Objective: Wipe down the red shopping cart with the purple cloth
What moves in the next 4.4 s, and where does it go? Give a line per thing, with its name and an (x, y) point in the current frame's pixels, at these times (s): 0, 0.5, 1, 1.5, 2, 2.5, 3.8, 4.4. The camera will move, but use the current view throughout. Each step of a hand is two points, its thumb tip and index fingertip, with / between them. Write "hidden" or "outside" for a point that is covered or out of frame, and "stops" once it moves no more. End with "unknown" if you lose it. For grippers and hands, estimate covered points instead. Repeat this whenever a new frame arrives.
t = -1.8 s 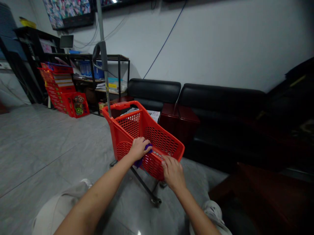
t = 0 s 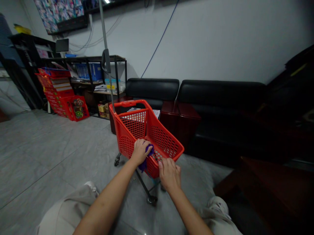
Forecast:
purple cloth: (146, 157) (141, 161) (144, 155) (131, 160) (137, 159) (139, 157) (126, 158) (139, 161)
left hand: (151, 147)/(151, 145) (147, 155)/(147, 153) (147, 151)/(147, 151) (138, 150)/(138, 151) (140, 152)/(139, 152) (140, 153)/(139, 152) (129, 149)/(130, 150) (140, 152)/(140, 151)
right hand: (159, 162)/(160, 159) (161, 160)/(159, 155) (159, 158)/(159, 153) (154, 158)/(154, 159) (154, 158)/(153, 156) (154, 158)/(151, 156) (147, 153)/(147, 150) (149, 152)/(148, 150)

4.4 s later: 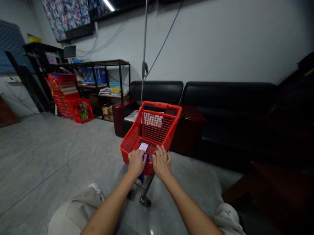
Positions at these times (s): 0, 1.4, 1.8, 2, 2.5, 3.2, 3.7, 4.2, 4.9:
red shopping cart: (152, 140) (157, 141) (156, 141) (157, 140) (158, 139) (161, 144) stops
purple cloth: (145, 164) (129, 162) (137, 169) (130, 166) (134, 153) (132, 154) (135, 154) (138, 154) (139, 154)
left hand: (145, 155)/(145, 154) (133, 150)/(133, 151) (139, 156)/(139, 156) (134, 154)/(136, 154) (134, 149)/(134, 149) (130, 147)/(129, 146) (136, 145)/(134, 145) (138, 146)/(136, 146) (140, 145)/(138, 145)
right hand: (155, 155)/(153, 153) (147, 155)/(150, 153) (147, 155)/(150, 153) (151, 150)/(152, 147) (146, 150)/(148, 146) (155, 148)/(154, 147) (155, 149)/(154, 149) (165, 146)/(165, 144) (164, 146)/(163, 148)

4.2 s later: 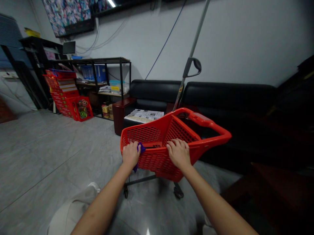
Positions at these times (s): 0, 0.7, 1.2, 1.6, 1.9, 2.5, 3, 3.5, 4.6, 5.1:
red shopping cart: (165, 146) (164, 145) (163, 146) (162, 147) (162, 147) (160, 147) (160, 147) (160, 147) (160, 145) (159, 144)
purple cloth: (139, 153) (141, 153) (148, 152) (148, 147) (148, 152) (153, 152) (167, 154) (164, 155) (162, 153) (162, 149)
left hand: (139, 146)/(137, 145) (142, 145)/(139, 144) (149, 143)/(146, 144) (150, 142)/(148, 142) (149, 142)/(147, 142) (154, 140)/(152, 142) (170, 140)/(166, 141) (168, 139)/(165, 141) (165, 138)/(166, 139) (164, 137)/(164, 137)
right hand: (166, 146)/(166, 144) (166, 146)/(164, 148) (167, 147)/(166, 144) (172, 146)/(171, 147) (172, 146)/(171, 147) (175, 147)/(176, 142) (178, 146)/(178, 144) (177, 147)/(175, 143) (180, 149)/(179, 145) (189, 148)/(191, 140)

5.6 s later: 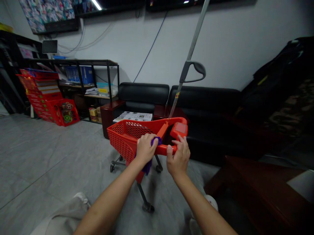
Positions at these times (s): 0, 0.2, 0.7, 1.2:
right hand: (169, 146)/(171, 142) (174, 143)/(172, 135) (168, 140)/(167, 132) (164, 138)/(164, 132)

